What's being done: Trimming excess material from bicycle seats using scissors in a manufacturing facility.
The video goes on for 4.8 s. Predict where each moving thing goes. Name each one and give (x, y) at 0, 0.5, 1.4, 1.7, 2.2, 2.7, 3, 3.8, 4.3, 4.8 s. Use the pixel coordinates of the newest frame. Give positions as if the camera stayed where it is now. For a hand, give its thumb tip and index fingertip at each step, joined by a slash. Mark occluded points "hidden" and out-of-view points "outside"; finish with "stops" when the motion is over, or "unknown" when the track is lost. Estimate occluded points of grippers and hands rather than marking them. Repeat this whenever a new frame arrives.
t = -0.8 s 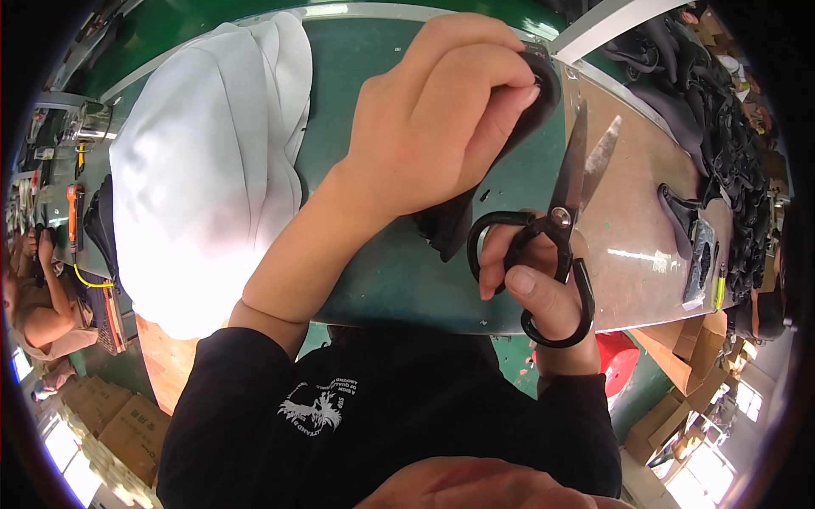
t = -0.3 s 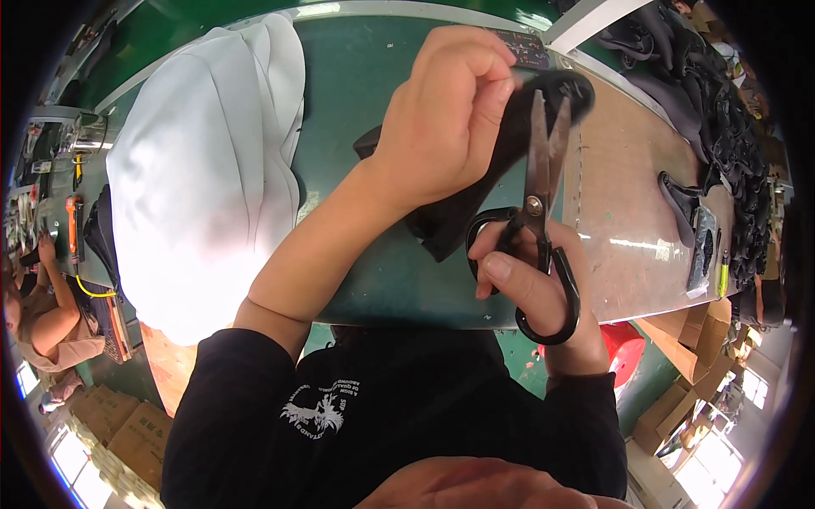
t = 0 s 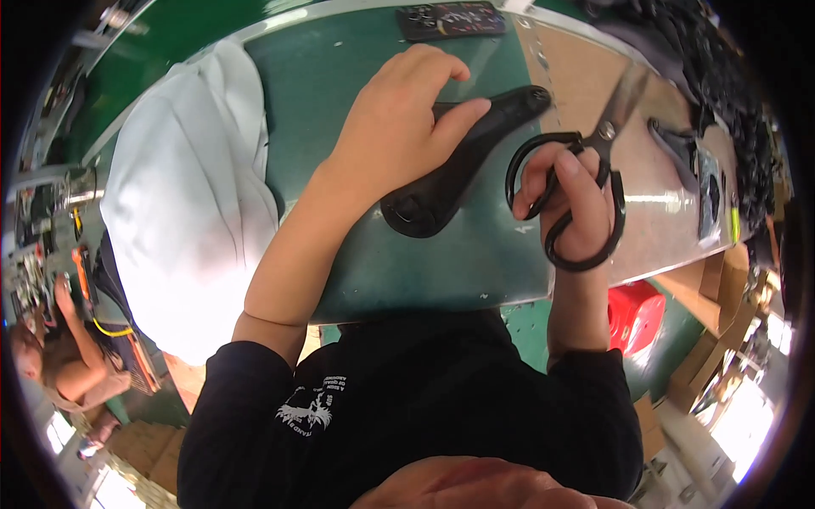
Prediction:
black-handled scissors: (601, 140) (625, 200) (591, 204) (585, 199) (581, 199) (579, 200) (581, 200) (582, 197) (583, 190) (587, 196)
black bicycle seat: (456, 165) (391, 193) (389, 192) (389, 192) (389, 194) (392, 194) (393, 188) stops
left hand: (474, 106)/(460, 74) (469, 154)/(491, 125) (480, 151)/(481, 144) (482, 155)/(485, 149) (479, 152)/(478, 148) (485, 148)/(484, 146) (476, 148)/(476, 141) (483, 150)/(486, 143) (481, 147)/(480, 139) (480, 136)/(475, 132)
right hand: (554, 161)/(528, 168) (573, 203)/(605, 190) (564, 194)/(580, 179) (575, 197)/(590, 185) (560, 188)/(579, 174) (555, 185)/(570, 172) (566, 189)/(584, 175) (561, 182)/(579, 170) (568, 174)/(576, 161) (564, 175)/(577, 161)

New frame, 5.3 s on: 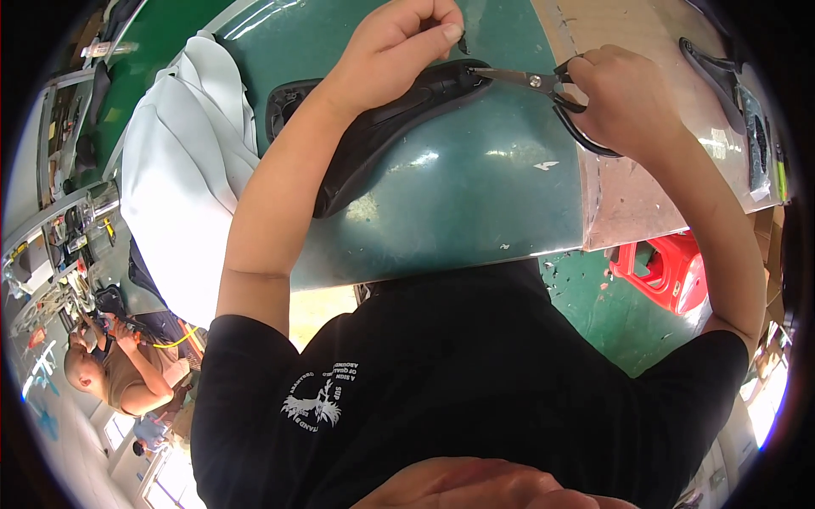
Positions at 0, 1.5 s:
black-handled scissors: (542, 84) (201, 339)
black bicycle seat: (374, 131) (331, 141)
left hand: (456, 32)/(450, 38) (265, 313)/(107, 227)
right hand: (569, 95)/(583, 80) (445, 134)/(383, 81)

